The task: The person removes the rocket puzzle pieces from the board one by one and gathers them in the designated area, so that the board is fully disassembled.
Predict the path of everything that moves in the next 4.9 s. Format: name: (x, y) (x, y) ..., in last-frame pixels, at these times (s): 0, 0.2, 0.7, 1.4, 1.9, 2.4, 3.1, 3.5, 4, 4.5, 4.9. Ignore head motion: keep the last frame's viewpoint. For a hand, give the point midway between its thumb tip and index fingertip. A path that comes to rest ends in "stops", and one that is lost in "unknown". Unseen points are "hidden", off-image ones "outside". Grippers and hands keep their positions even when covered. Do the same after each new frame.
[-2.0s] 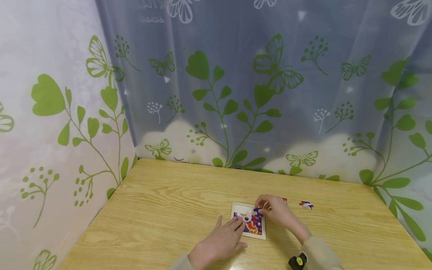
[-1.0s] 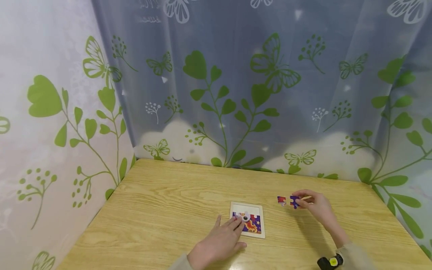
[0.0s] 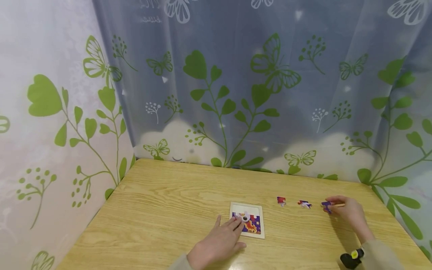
purple and white edge puzzle piece: (236, 214) (236, 214) (236, 214) (236, 214) (236, 214) (236, 214) (236, 214) (236, 214) (237, 216) (240, 215) (250, 209)
right hand: (322, 199) (322, 200) (322, 199) (308, 191) (285, 188) (258, 194) (242, 207) (241, 210) (239, 209) (241, 206) (250, 201)

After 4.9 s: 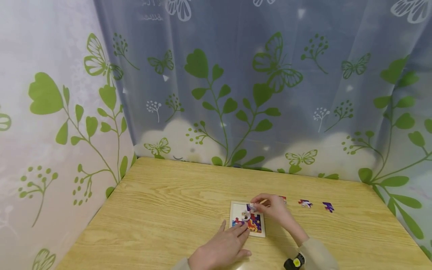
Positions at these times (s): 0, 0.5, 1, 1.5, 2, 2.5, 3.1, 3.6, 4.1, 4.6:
purple and white edge puzzle piece: (251, 208) (267, 207) (278, 209) (283, 211) (284, 212) stops
right hand: (251, 200) (265, 199) (276, 202) (281, 206) (282, 207) (283, 204) (276, 195) (260, 198) (249, 204) (247, 208)

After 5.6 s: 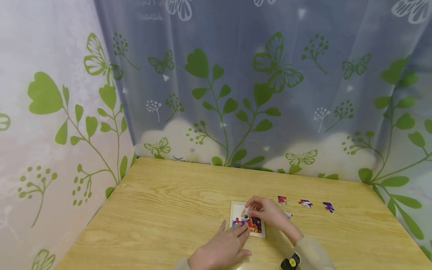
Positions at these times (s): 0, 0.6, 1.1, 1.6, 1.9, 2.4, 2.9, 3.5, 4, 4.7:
white puzzle piece with rocket window: (246, 214) (258, 203) (274, 202) (297, 206) (307, 212) (309, 216) stops
right hand: (246, 206) (256, 194) (271, 192) (292, 196) (301, 204) (303, 208) (302, 209) (305, 200) (292, 199) (265, 202)

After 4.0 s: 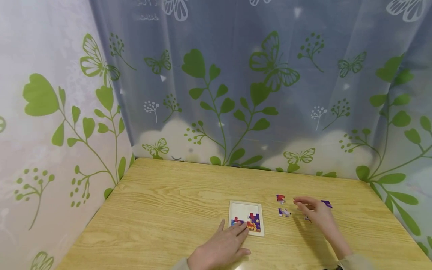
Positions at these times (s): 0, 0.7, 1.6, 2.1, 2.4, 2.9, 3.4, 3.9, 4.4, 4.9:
red and purple edge puzzle piece: (254, 217) (254, 217) (254, 217) (254, 217) (255, 216) (255, 215) (255, 216) (255, 214) (267, 205) (287, 205)
right hand: (291, 197) (264, 200) (255, 214) (253, 213) (253, 213) (253, 214) (253, 214) (253, 208) (265, 199) (286, 198)

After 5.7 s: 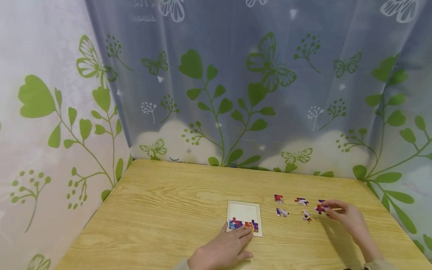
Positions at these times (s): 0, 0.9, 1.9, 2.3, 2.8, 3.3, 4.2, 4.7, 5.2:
red and purple edge puzzle piece: (321, 208) (329, 217) stops
left hand: (252, 239) (252, 239) (239, 229) (229, 228) (230, 229) unknown
right hand: (318, 202) (324, 211) (312, 199) (294, 195) (265, 196) (246, 205) (235, 217) (234, 215) (234, 213)

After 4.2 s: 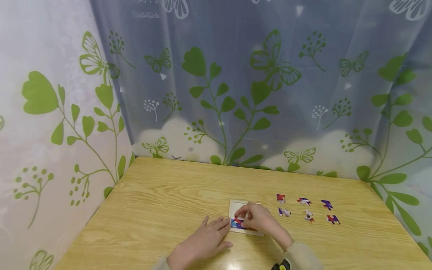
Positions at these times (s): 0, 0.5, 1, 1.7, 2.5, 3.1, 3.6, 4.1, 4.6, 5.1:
blue and red corner puzzle piece: (235, 223) (235, 222) (235, 222) (246, 215) (282, 215) (287, 226) (286, 230) (286, 230) (286, 230) hidden
right hand: (237, 216) (236, 214) (236, 212) (246, 205) (279, 206) (281, 217) (281, 213) (272, 202) (257, 203) (250, 214)

